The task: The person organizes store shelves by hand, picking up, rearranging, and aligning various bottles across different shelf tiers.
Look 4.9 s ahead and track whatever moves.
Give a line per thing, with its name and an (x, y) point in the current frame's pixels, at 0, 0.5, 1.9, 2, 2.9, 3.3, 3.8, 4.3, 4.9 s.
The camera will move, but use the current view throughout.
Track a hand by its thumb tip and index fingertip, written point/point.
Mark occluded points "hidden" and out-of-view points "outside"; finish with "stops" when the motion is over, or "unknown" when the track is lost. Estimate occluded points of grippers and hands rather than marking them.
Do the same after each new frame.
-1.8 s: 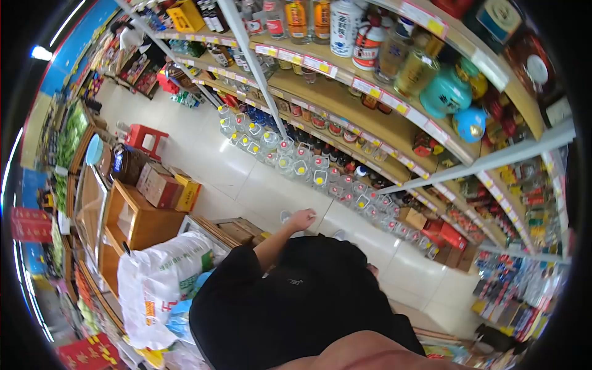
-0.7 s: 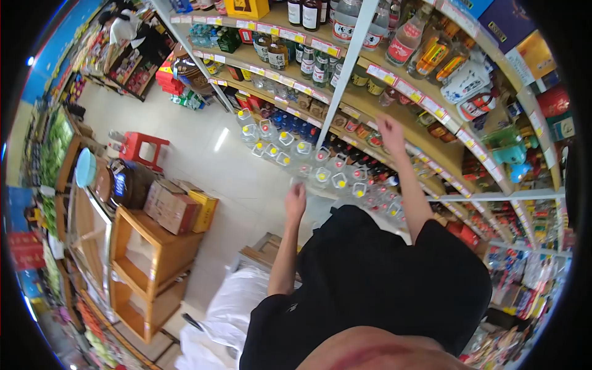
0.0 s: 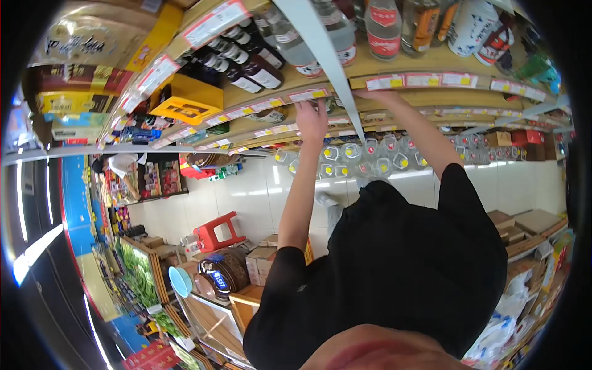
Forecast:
small clear bottle with white label: (350, 98) (363, 96) stops
small clear bottle with white label: (313, 105) (308, 103) (305, 105) (313, 104) (327, 102) stops
green bottle with red cap: hidden hidden hidden hidden hidden hidden hidden (278, 115) (271, 125)
green bottle with red cap: hidden hidden hidden hidden hidden hidden hidden (322, 107) (305, 115)
left hand: (320, 99)/(309, 96) (337, 96)/(326, 92) (316, 109)/(295, 102) (323, 110)/(302, 103) (304, 183)/(293, 177) (288, 156)/(277, 149) (279, 92)/(273, 85) (271, 94)/(267, 89) (269, 124)/(265, 117)
right hand: (348, 84)/(347, 73) (362, 90)/(365, 80) (398, 146)/(402, 137) (411, 138)/(416, 127) (436, 362)/outside (296, 149)/(285, 135) (291, 84)/(292, 72) (295, 82)/(297, 73) (289, 118)/(291, 110)

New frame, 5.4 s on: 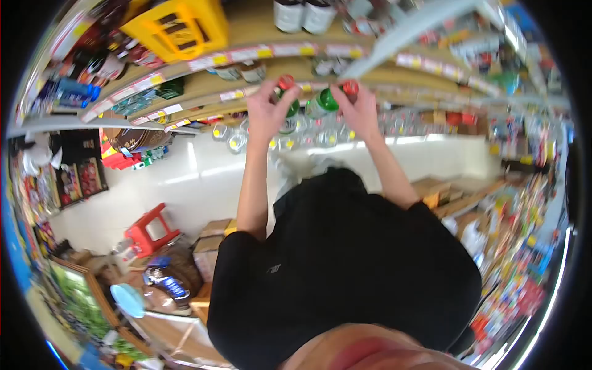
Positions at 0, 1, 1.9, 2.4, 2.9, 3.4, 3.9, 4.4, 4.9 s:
green bottle with red cap: (288, 105) (463, 159) (472, 102) (456, 85) stops
green bottle with red cap: (328, 100) (469, 195) (482, 118) (469, 91) (464, 88) stops
left hand: (296, 91)/(288, 84) (474, 168)/(477, 163) (485, 104)/(484, 100) (466, 80)/(466, 74) (470, 81)/(468, 75) (461, 111)/(459, 103) (396, 183)/(390, 185) (438, 164)/(432, 162) (416, 179)/(410, 181)
right hand: (334, 91)/(336, 89) (478, 196)/(479, 197) (491, 120)/(491, 117) (480, 87)/(478, 83) (473, 83)/(473, 78) (472, 138)/(472, 135) (441, 202)/(440, 203) (448, 200)/(442, 198) (439, 194)/(436, 196)

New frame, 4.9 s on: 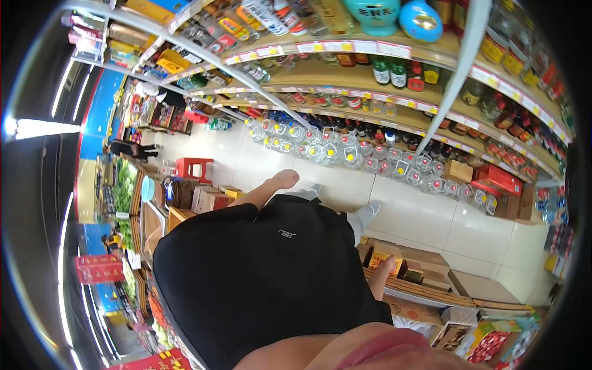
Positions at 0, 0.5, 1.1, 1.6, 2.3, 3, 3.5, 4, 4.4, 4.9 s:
amber liquor bottle with gold cap: hidden (213, 77) (213, 77) (213, 77) (207, 83) (204, 83) (200, 117) (216, 138) (245, 120) (306, 73)
amber liquor bottle with gold cap: hidden (219, 77) (219, 77) (219, 77) (218, 80) (202, 94) (212, 141) (237, 157) (260, 169) (318, 103)
left hand: (298, 179)/(295, 181) (276, 189)/(276, 193) (250, 205)/(253, 204) (244, 206)/(249, 208) (197, 80)/(198, 80) (192, 82)/(191, 80) (193, 114)/(192, 111) (207, 138)/(207, 134) (233, 122)/(234, 117) (297, 70)/(295, 68)
right hand: (394, 255)/(391, 257) (378, 215)/(380, 217) (308, 153)/(310, 156) (216, 98)/(220, 92) (203, 78)/(209, 75) (187, 97)/(189, 91) (198, 134)/(202, 132) (220, 155)/(227, 153) (238, 170)/(245, 167) (295, 99)/(305, 92)

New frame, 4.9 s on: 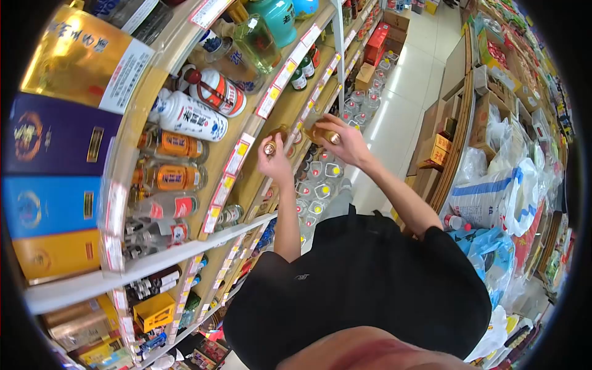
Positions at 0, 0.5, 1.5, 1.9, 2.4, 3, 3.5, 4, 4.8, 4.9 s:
amber liquor bottle with gold cap: (276, 141) (276, 133) (275, 119) stops
amber liquor bottle with gold cap: (322, 134) (289, 102) stops
teal bottle with blue label: (198, 265) (198, 265) (198, 265) (198, 265) (198, 265) (195, 265) (199, 255) (251, 301) (312, 314) (321, 307)
teal bottle with blue label: (192, 284) (192, 284) (192, 284) (192, 284) (192, 284) (192, 284) (192, 284) (192, 284) (200, 306) (204, 310)
left hand: (279, 136)/(272, 139) (271, 112)/(266, 116) (356, 214)/(351, 219) (369, 243)/(367, 249) (357, 289)/(359, 289) (366, 309)/(367, 308) (311, 334)/(314, 332) (197, 300)/(191, 299) (206, 304)/(192, 306) (211, 308)/(197, 309)
right hand: (324, 142)/(321, 126) (286, 94)/(287, 90) (383, 143)/(383, 138) (395, 140)/(399, 141) (332, 220)/(330, 218) (204, 281)/(198, 267) (197, 273)/(194, 258) (244, 314)/(241, 303) (302, 325)/(311, 315) (311, 319)/(321, 309)

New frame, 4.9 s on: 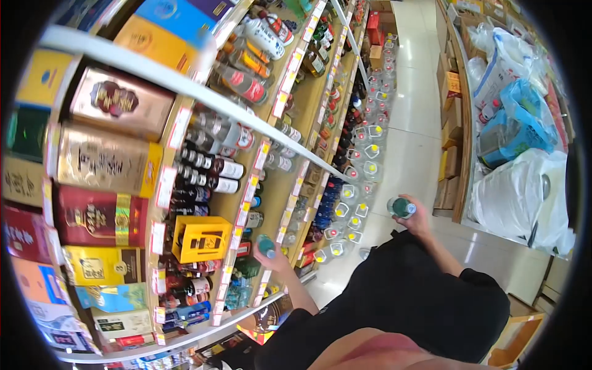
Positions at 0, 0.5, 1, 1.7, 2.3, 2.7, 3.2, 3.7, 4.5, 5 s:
teal bottle with blue label: (401, 207) (433, 147) (414, 108) (316, 69) (313, 79) stops
teal bottle with blue label: (265, 246) (329, 183) (327, 110) (306, 94) (308, 95) (306, 90) stops
left hand: (274, 242)/(257, 242) (342, 182)/(325, 176) (338, 106)/(322, 104) (308, 83)/(300, 86) (310, 86)/(301, 90) (315, 87)/(300, 93) (396, 192)/(398, 199) (409, 202)/(410, 207) (409, 300)/(411, 300) (418, 297)/(421, 294)
right hand: (396, 219)/(402, 198) (430, 156)/(433, 134) (410, 114)/(412, 95) (317, 73)/(310, 62) (309, 82)/(310, 72) (313, 82)/(313, 74) (401, 96)/(404, 95) (443, 131)/(447, 130) (352, 216)/(354, 210) (242, 286)/(234, 271)

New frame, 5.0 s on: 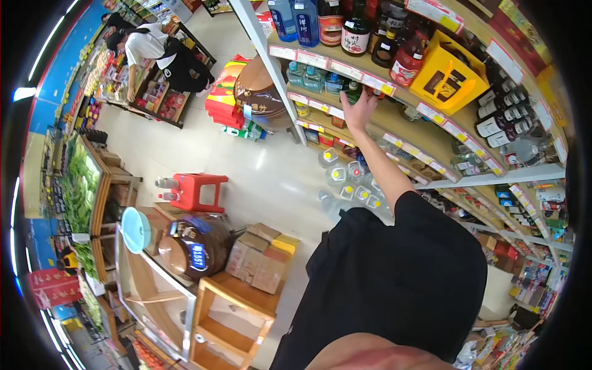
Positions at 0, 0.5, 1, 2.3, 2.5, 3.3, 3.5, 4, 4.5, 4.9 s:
pair of dark green square bottles: (352, 93) (352, 96) (368, 102) (501, 202) (500, 194) (500, 189) (499, 189) (501, 193) (498, 195) (494, 192)
left hand: (302, 280)/(304, 281) (255, 231)/(257, 231) (245, 210)/(245, 213) (339, 235)/(334, 231) (340, 236)/(335, 233) (342, 233)/(336, 231) (343, 231)/(337, 229) (360, 236)/(356, 237) (339, 255)/(334, 256) (349, 250)/(345, 247)
right hand: (343, 94)/(365, 86) (346, 82)/(367, 80) (361, 90)/(372, 92) (506, 202)/(509, 202) (505, 194)/(509, 194) (503, 186)/(509, 188) (503, 188)/(509, 191) (505, 190)/(510, 193) (498, 194)/(509, 203) (491, 190)/(503, 198)

